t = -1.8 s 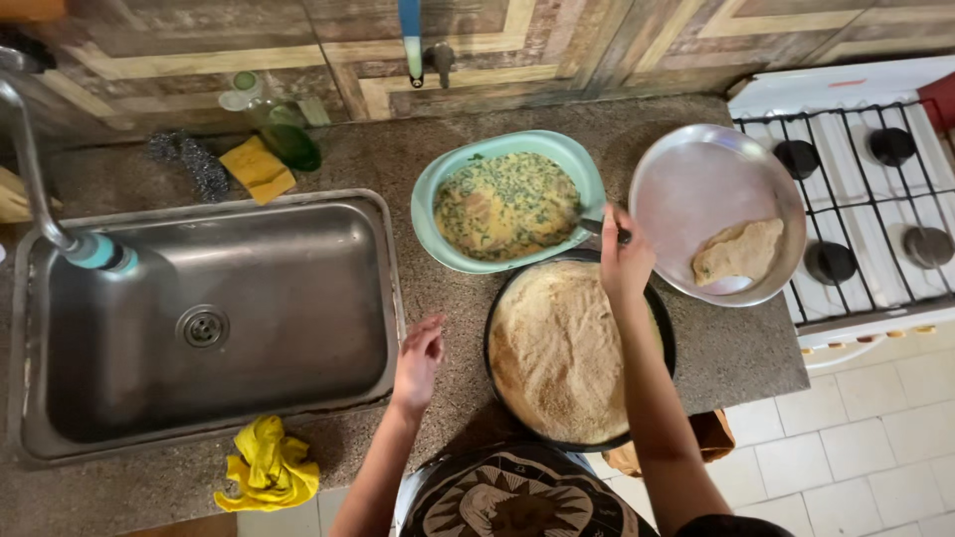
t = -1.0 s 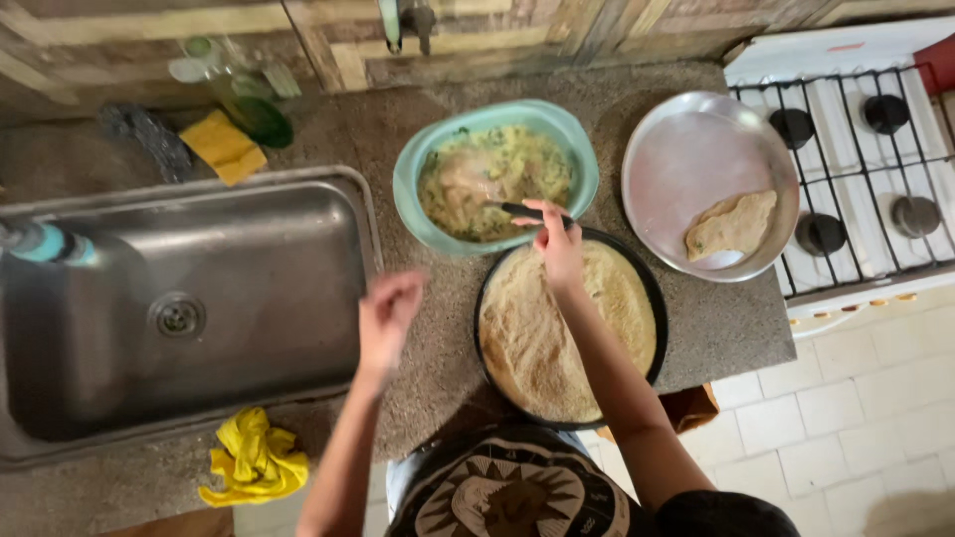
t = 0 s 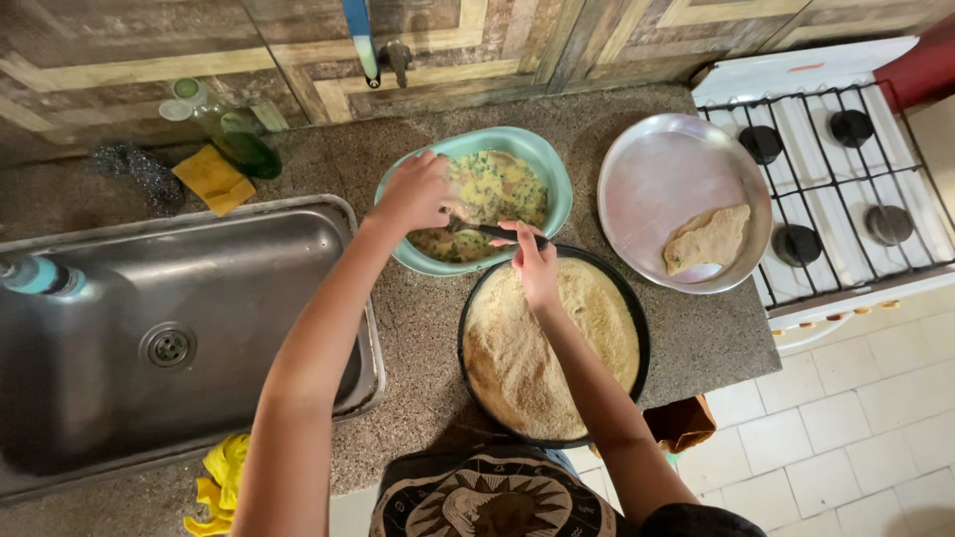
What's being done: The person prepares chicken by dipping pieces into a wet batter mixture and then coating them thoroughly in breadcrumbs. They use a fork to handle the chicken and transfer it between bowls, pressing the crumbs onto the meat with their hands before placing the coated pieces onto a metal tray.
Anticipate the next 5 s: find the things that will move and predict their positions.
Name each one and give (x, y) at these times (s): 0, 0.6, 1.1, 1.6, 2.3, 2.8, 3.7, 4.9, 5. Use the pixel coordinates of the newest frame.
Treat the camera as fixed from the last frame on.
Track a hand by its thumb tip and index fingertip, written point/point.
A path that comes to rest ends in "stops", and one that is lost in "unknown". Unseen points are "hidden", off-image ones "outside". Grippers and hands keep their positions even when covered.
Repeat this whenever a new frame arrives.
black-handled fork: (486, 230) (501, 233) (542, 235) (542, 239) (527, 231) stops
small chicken piece: (452, 203) (447, 194) (493, 319) (535, 352) (531, 347) (537, 344) (532, 329) (532, 318) (534, 315)
left hand: (442, 217)/(432, 200) (454, 179)/(437, 190) (512, 314)/(496, 313) (544, 326)/(539, 325) (548, 306)/(534, 307) (540, 320)/(535, 318) (467, 356)/(459, 322) (463, 348)/(455, 308) (466, 350)/(458, 307)
right hand: (521, 225)/(501, 226) (529, 231)/(512, 229) (572, 237)/(554, 236) (570, 233)/(552, 231) (594, 279)/(587, 275) (613, 347)/(620, 334) (522, 396)/(508, 372) (539, 322)/(556, 294) (544, 297)/(571, 271)

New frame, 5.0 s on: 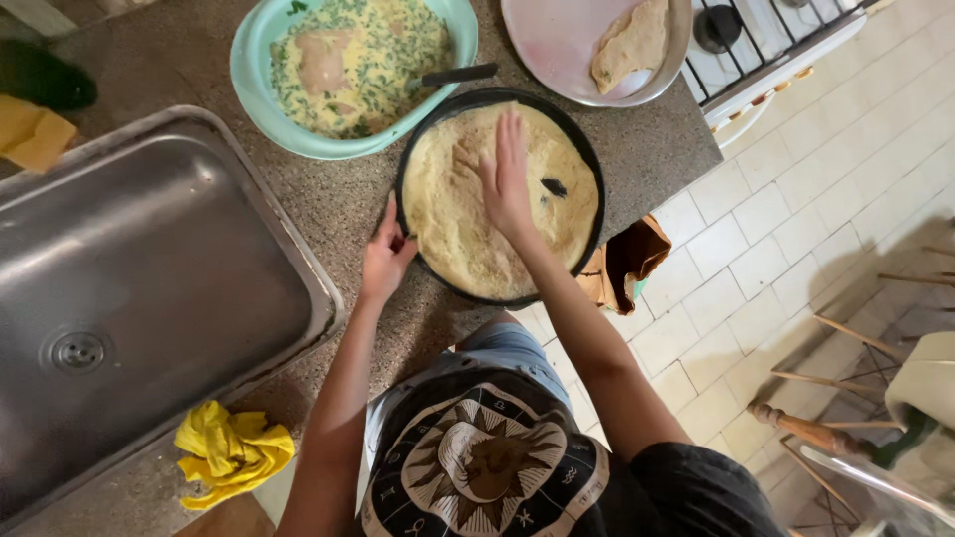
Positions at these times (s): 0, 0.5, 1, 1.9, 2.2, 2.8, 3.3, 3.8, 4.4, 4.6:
right hand: (480, 151)/(500, 111) (467, 129)/(509, 96) (466, 98)/(514, 73) (451, 156)/(478, 110) (467, 133)/(507, 97) (499, 147)/(513, 120) (447, 218)/(437, 181) (472, 260)/(467, 204) (464, 146)/(491, 102) (473, 162)/(503, 119)

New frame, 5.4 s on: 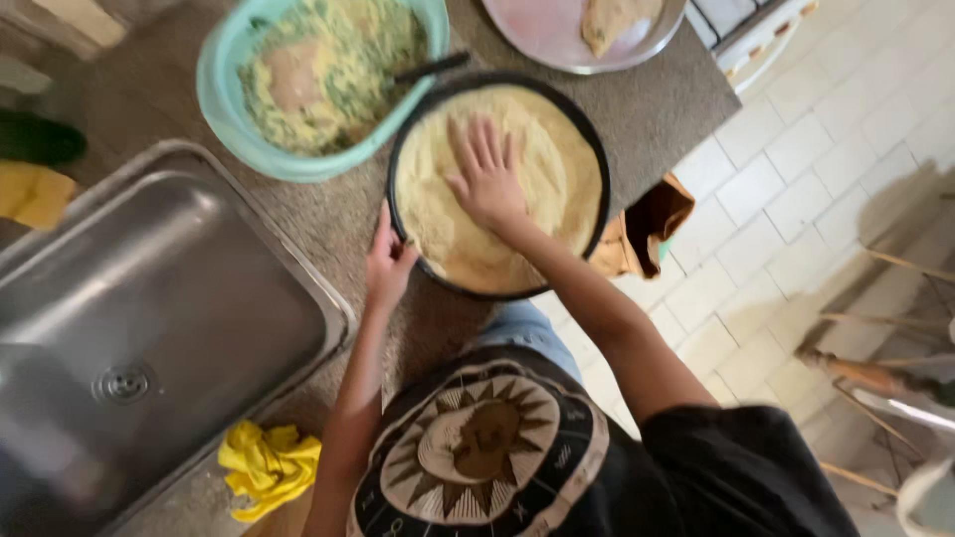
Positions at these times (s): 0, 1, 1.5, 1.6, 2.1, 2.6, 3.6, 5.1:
right hand: (440, 178)/(454, 124) (483, 167)/(483, 155) (486, 188)/(479, 170) (492, 185)/(479, 169) (507, 230)/(500, 208) (449, 179)/(445, 121) (463, 207)/(463, 145) (435, 195)/(436, 125)

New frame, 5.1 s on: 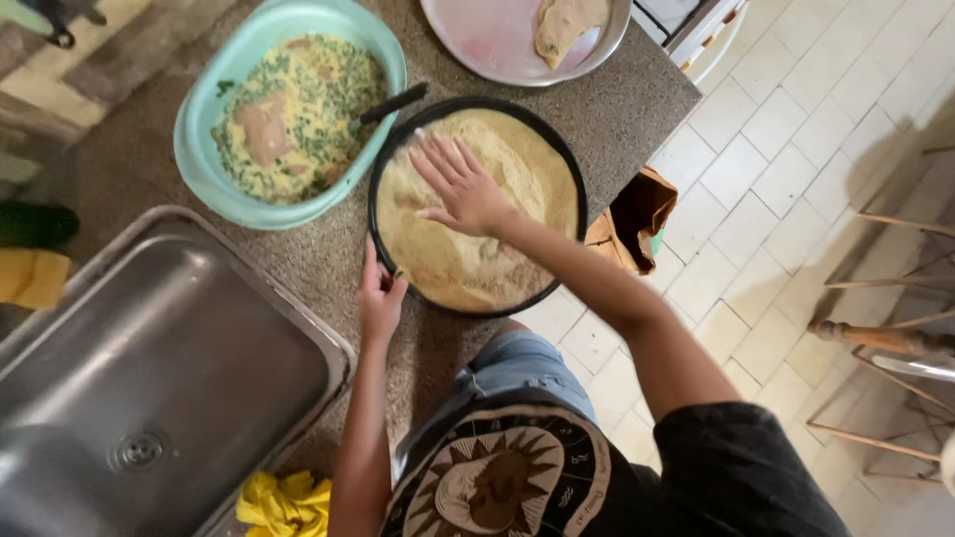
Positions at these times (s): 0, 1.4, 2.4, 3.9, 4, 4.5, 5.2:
small chicken piece: hidden (469, 198) hidden (482, 196) (487, 196) (484, 201) (497, 167)
right hand: (416, 221)/(408, 155) (537, 22)/(546, 22) (426, 188)/(423, 140) (487, 182)/(482, 156) (487, 165)/(483, 153) (483, 198)/(475, 180) (519, 159)/(510, 135)

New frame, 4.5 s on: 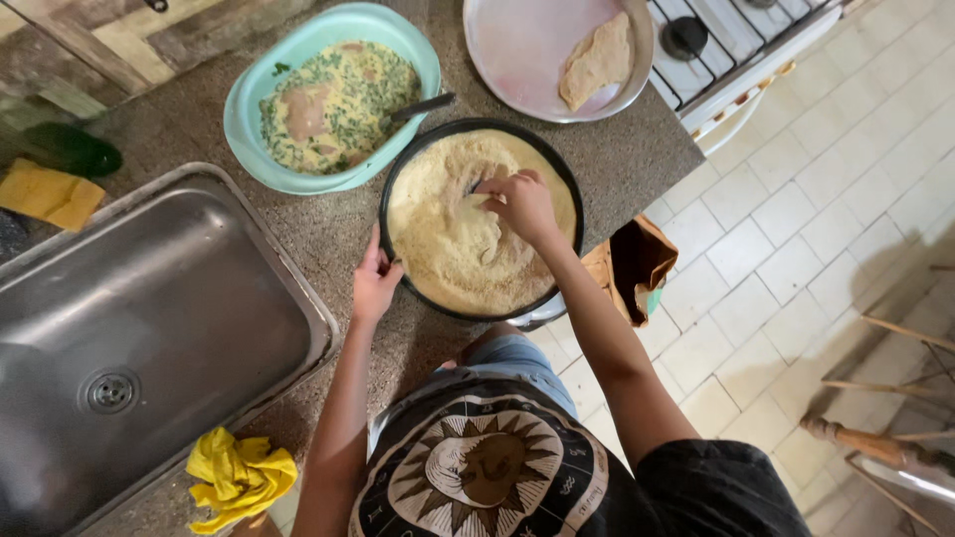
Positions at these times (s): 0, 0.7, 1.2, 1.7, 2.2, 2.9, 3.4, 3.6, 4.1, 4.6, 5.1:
black-handled fork: (406, 112) (406, 112) (406, 112) (406, 112) (406, 112) (339, 106) (326, 79) (360, 56) (362, 105) (332, 114) (330, 105)
small chicken piece: (485, 213) (500, 179) (591, 50) (594, 52) (594, 61) stops
left hand: (396, 264)/(375, 227) (395, 260)/(374, 229) (394, 261)/(375, 228) (401, 254)/(364, 213) (400, 265)/(376, 228) (401, 264)/(375, 226) (401, 267)/(377, 231) (400, 266)/(379, 233) (401, 266)/(380, 233) (400, 266)/(373, 230) (296, 111)/(302, 111)
right hand: (483, 208)/(478, 190) (518, 172)/(513, 149) (606, 1)/outside (606, 22)/outside (532, 60)/(561, 18) (348, 79)/(335, 94) (349, 51)/(332, 65) (362, 41)/(361, 36) (350, 88)/(359, 100) (346, 91)/(339, 96) (344, 83)/(329, 94)

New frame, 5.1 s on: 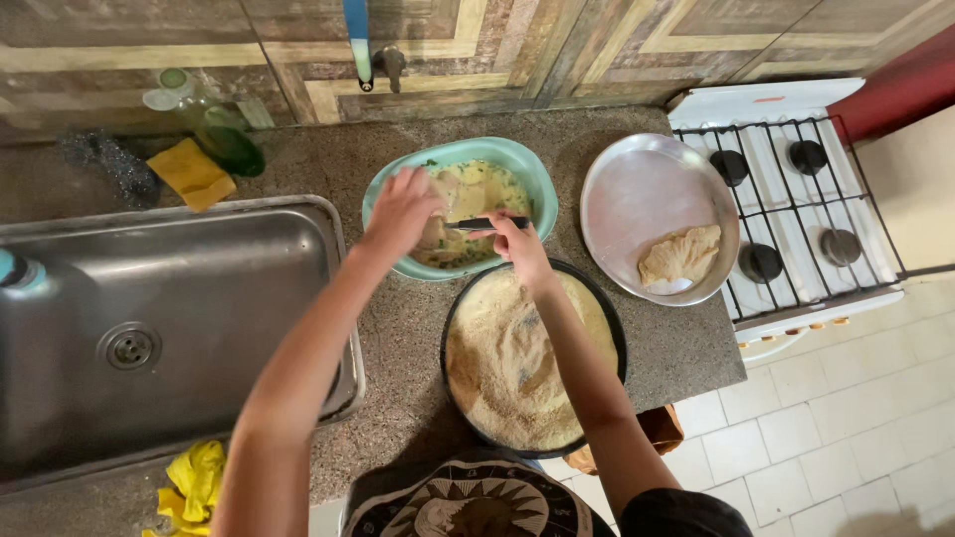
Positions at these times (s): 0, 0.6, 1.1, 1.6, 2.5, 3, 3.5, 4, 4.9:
black-handled fork: (469, 224) (470, 227) (464, 232) (468, 236) (529, 244) (549, 247) (533, 233) (532, 238) (574, 306)
large raw chicken fillet: (452, 200) (441, 212) (438, 199) (439, 220) (440, 198) (446, 195) (449, 187) (449, 192) (462, 205)
left hand: (437, 213)/(442, 215) (447, 190)/(444, 201) (423, 189)/(418, 208) (442, 197)/(449, 179) (456, 158)/(460, 159) (447, 150)/(456, 155) (462, 155)/(471, 160) (456, 150)/(473, 158) (477, 184)/(476, 170)
right hand: (492, 218)/(474, 218) (489, 220)/(478, 218) (482, 220)/(475, 220) (485, 227)/(475, 228) (550, 244)/(535, 243) (587, 264)/(567, 261) (579, 244)/(557, 246) (565, 237)/(553, 243) (596, 338)/(583, 321)

